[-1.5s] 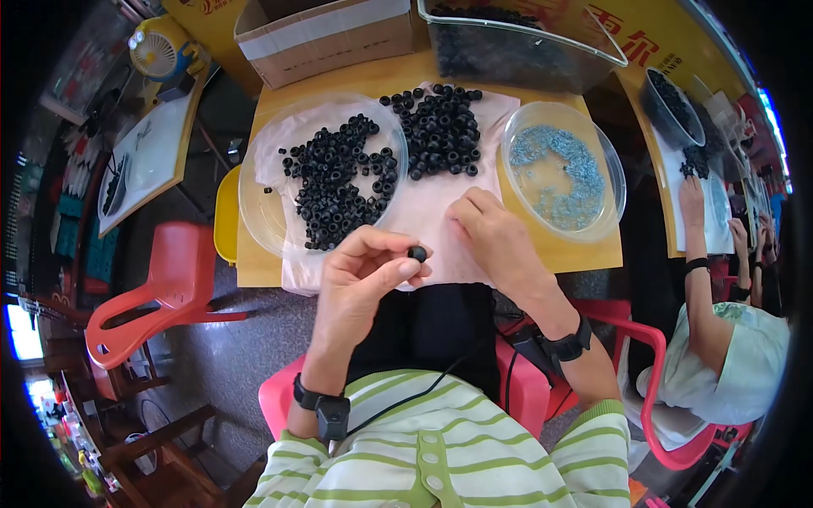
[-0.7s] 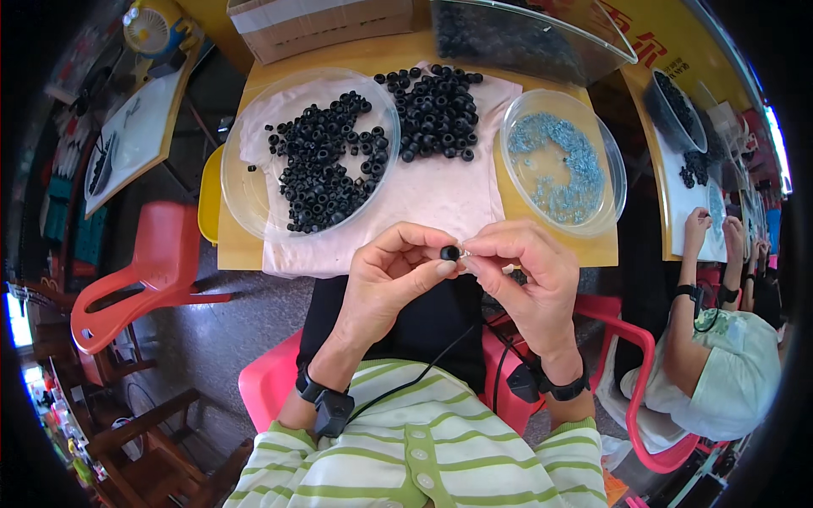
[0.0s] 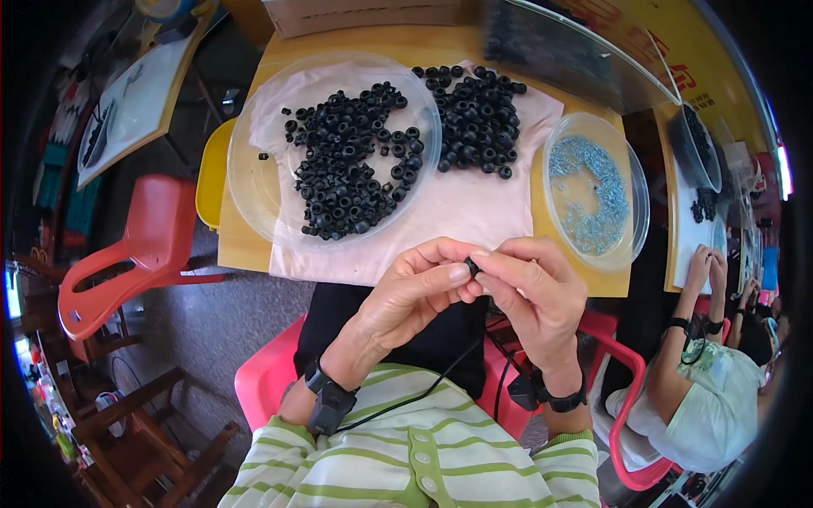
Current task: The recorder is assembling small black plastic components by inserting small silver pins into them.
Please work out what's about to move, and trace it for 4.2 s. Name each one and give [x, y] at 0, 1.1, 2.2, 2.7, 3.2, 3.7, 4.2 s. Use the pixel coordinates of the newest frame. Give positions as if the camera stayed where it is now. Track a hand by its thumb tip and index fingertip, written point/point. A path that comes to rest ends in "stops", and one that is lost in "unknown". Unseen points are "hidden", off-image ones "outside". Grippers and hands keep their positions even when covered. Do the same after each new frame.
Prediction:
round black plastic shell: [471, 267] [458, 277] [469, 268] [483, 278] [485, 282] [485, 280] [494, 275]
small black plastic plug: hidden hidden [503, 259] [498, 274] [502, 274] [497, 278] [497, 268]
left hand: [456, 266]/[474, 252] [450, 281]/[464, 269] [460, 277]/[468, 260] [472, 288]/[476, 271] [471, 290]/[480, 275] [474, 287]/[480, 274] [479, 281]/[484, 266]
right hand: [484, 277]/[483, 252] [398, 158]/[399, 151] [513, 265]/[508, 251] [507, 279]/[503, 263] [511, 280]/[507, 264] [507, 285]/[503, 269] [506, 288]/[510, 261]

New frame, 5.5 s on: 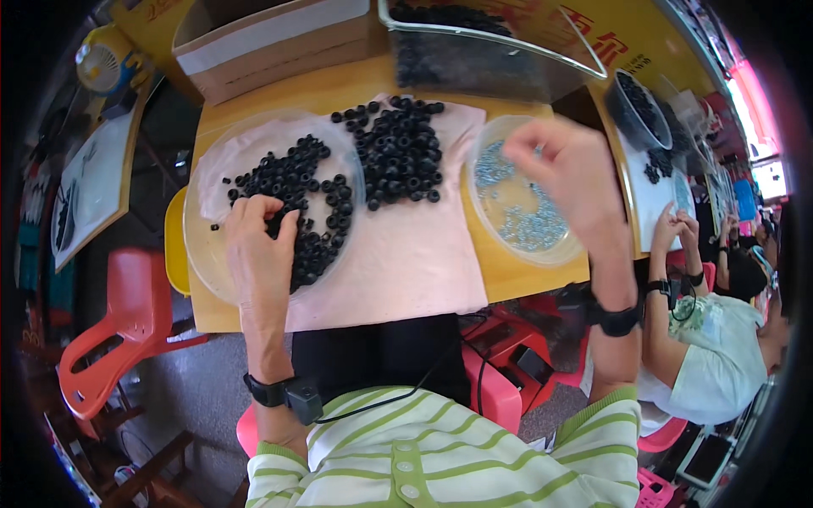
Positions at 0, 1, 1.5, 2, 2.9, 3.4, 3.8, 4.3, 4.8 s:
round black plastic shell: hidden [422, 294] [435, 296] [437, 286] [409, 296] [416, 317] [412, 302] [425, 275] [432, 278]
small silver spring: hidden hidden [443, 297] [447, 280] [410, 295] [418, 317] [413, 301] [426, 275] [434, 278]
small black plastic plug: hidden hidden hidden hidden hidden hidden [388, 226] [439, 266] [458, 266]
left hand: [290, 216]/[277, 210] [415, 305]/[408, 286] [425, 307]/[413, 269] [426, 294]/[421, 263] [396, 304]/[397, 285] [405, 324]/[410, 303] [402, 307]/[409, 289] [416, 282]/[419, 262] [421, 287]/[428, 267]
right hand: [513, 152]/[520, 150] [516, 225]/[517, 215] [453, 303]/[448, 290] [454, 289]/[449, 272] [393, 237]/[391, 225] [321, 225]/[321, 222] [400, 232]/[394, 216] [449, 267]/[445, 255] [465, 273]/[463, 257]

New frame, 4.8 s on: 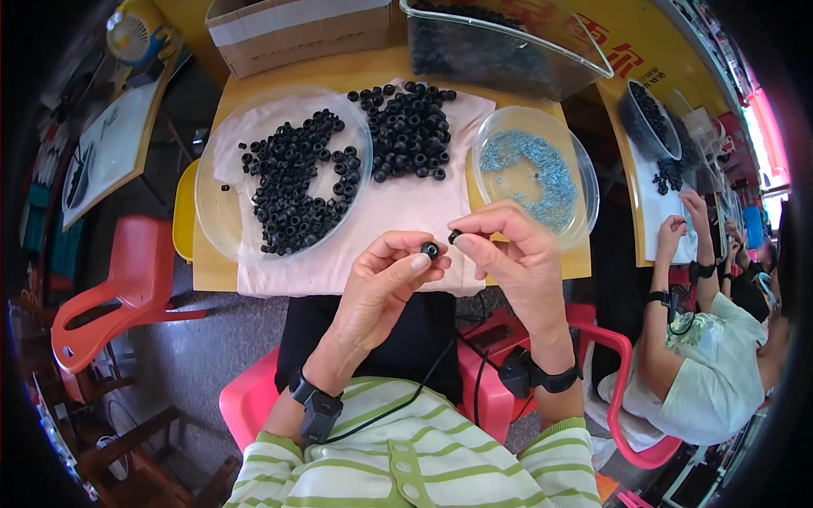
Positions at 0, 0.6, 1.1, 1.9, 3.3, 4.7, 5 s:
round black plastic shell: [429, 250] [435, 260] [436, 266] hidden hidden hidden hidden
small black plastic plug: [455, 236] [442, 252] [441, 264] hidden hidden hidden hidden
left hand: [417, 257]/[427, 240] [424, 269]/[428, 252] [426, 272]/[427, 264] [336, 172]/[339, 165] [405, 237]/[412, 214] [412, 224]/[412, 214] [413, 223]/[415, 211]
right hand: [461, 244]/[460, 228] [450, 258]/[445, 245] [449, 276]/[446, 250] [507, 13]/[525, 14] [517, 208]/[520, 200] [429, 216]/[422, 216] [427, 214]/[421, 222]

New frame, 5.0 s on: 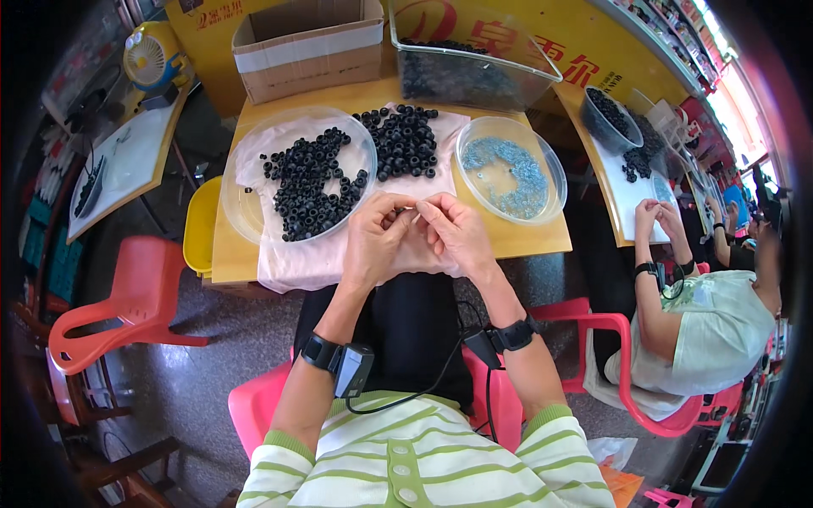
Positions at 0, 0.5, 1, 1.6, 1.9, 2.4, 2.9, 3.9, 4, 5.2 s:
small silver spring: [415, 208] [420, 208] [418, 203] [422, 221] [427, 225] [430, 222] hidden [424, 228] [424, 227] [433, 221]
left hand: [413, 215]/[414, 205] [414, 209]/[414, 206] [415, 210]/[412, 206] [412, 228]/[412, 222] [414, 237]/[413, 222] [415, 238]/[416, 216] [408, 228]/[412, 210] [417, 237]/[415, 223] [416, 236]/[415, 222] [399, 228]/[401, 200]
right hand: [424, 204]/[419, 214] [426, 202]/[422, 214] [429, 203]/[426, 213] [432, 222]/[428, 225] [437, 226]/[433, 223] [438, 226]/[434, 219] [442, 247]/[442, 234] [433, 226]/[432, 229] [433, 226]/[432, 228] [440, 231]/[441, 220]

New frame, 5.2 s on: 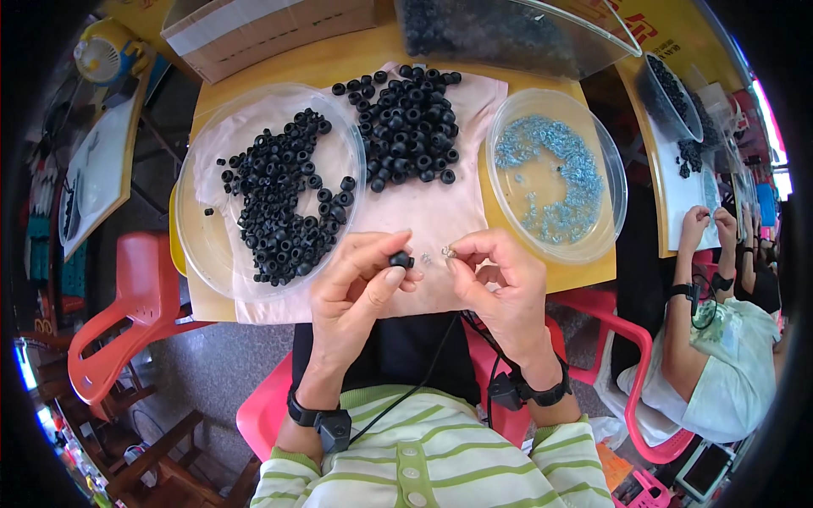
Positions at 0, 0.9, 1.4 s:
small black plastic plug: [410, 262] [414, 268] [444, 252]
left hand: [397, 271]/[401, 232] [402, 283]/[396, 258] [407, 269]/[403, 247]

